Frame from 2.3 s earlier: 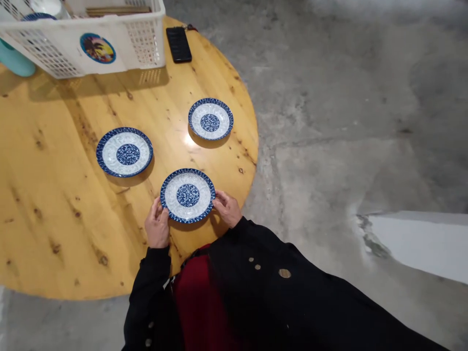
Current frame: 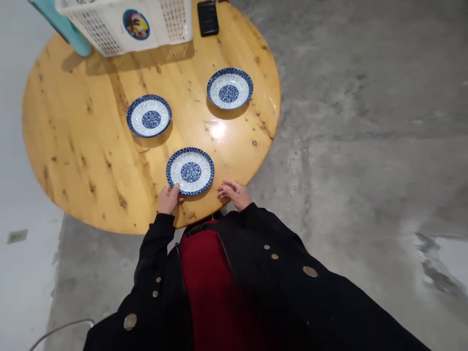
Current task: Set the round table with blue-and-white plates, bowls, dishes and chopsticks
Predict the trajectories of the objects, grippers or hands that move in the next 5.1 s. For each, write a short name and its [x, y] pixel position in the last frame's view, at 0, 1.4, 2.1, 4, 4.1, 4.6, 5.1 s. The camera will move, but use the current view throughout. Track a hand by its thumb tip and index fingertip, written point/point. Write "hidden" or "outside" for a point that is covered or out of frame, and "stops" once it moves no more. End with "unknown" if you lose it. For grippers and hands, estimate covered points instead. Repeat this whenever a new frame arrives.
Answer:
left hand: [179, 184]/[177, 187] [189, 214]/[188, 213] [147, 233]/[149, 228] [167, 174]/[166, 177] [166, 174]/[166, 177] [165, 176]/[164, 179] [141, 162]/[144, 164]
right hand: [221, 186]/[221, 182] [233, 207]/[231, 205] [206, 220]/[204, 218] [195, 183]/[195, 184] [194, 183]/[195, 184] [192, 184]/[194, 186] [196, 194]/[201, 197]

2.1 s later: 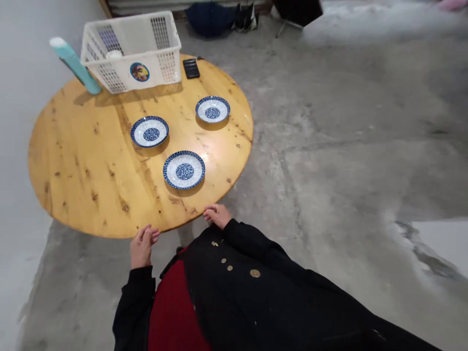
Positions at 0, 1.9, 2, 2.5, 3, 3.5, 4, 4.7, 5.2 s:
left hand: [151, 228]/[153, 226] [168, 175]/[167, 178] [168, 175]/[167, 178] [167, 176]/[165, 181] [145, 167]/[147, 169] [133, 151]/[135, 153] [132, 152]/[135, 154] [131, 140]/[132, 142] [141, 140]/[139, 135]
right hand: [207, 213]/[204, 211] [194, 181]/[194, 182] [193, 180]/[193, 182] [191, 180]/[193, 185] [196, 188]/[200, 194] [193, 185]/[197, 191] [183, 179]/[188, 185] [198, 176]/[203, 176] [164, 142]/[169, 142]

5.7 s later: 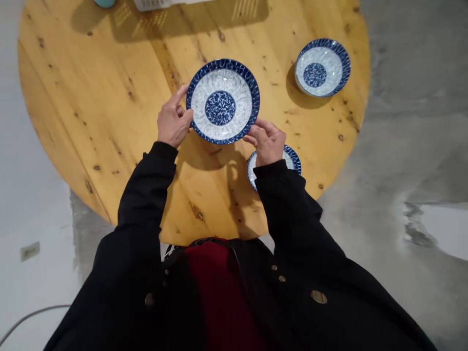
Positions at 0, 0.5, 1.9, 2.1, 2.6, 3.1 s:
blue-and-white plate: [222, 101] [164, 167] [161, 162] stops
left hand: [178, 108]/[185, 105] [141, 168]/[141, 153] [138, 169]/[133, 162] [123, 183]/[124, 180] [134, 179]/[135, 177] [138, 176]/[140, 174]
right hand: [251, 126]/[246, 122] [186, 186]/[188, 181] [203, 217]/[203, 213] [214, 221]/[214, 217] [205, 221]/[204, 218] [184, 200]/[186, 200]

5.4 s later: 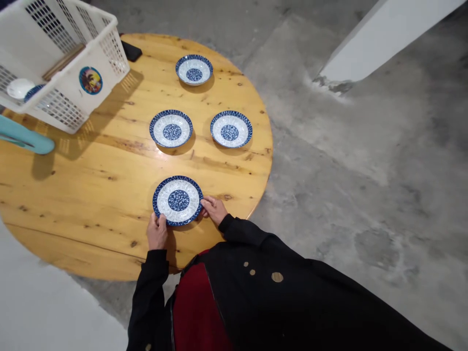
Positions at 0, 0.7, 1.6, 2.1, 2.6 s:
left hand: [163, 215]/[164, 216] [154, 215]/[160, 217] [156, 213]/[161, 216] stops
right hand: [200, 200]/[200, 202] [232, 146]/[230, 147] [231, 148]/[229, 146] unknown

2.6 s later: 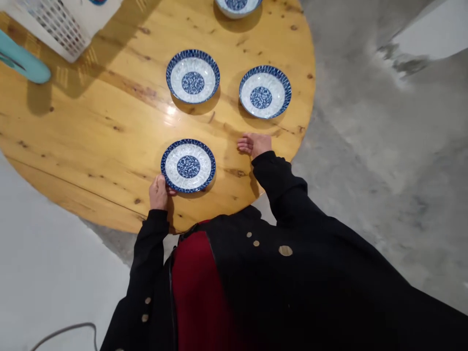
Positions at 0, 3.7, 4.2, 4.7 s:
blue-and-white plate: [193, 77] [70, 140] [66, 143] [64, 144]
left hand: [162, 174]/[167, 181] [69, 159]/[71, 163] [69, 162]/[71, 165] [66, 160]/[71, 167]
right hand: [247, 130]/[245, 134] [99, 164]/[107, 142] unknown

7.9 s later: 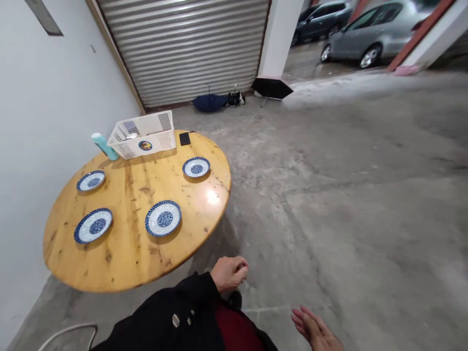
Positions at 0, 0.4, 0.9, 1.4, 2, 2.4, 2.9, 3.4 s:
left hand: [244, 270]/[249, 275] [269, 240]/[273, 243] [282, 177]/[285, 179] [245, 153]/[247, 155] [224, 139]/[226, 142] [213, 139]/[215, 142] [198, 132]/[199, 136] [183, 113]/[181, 118]
right hand: [301, 312]/[299, 310] [289, 248]/[287, 247] unknown

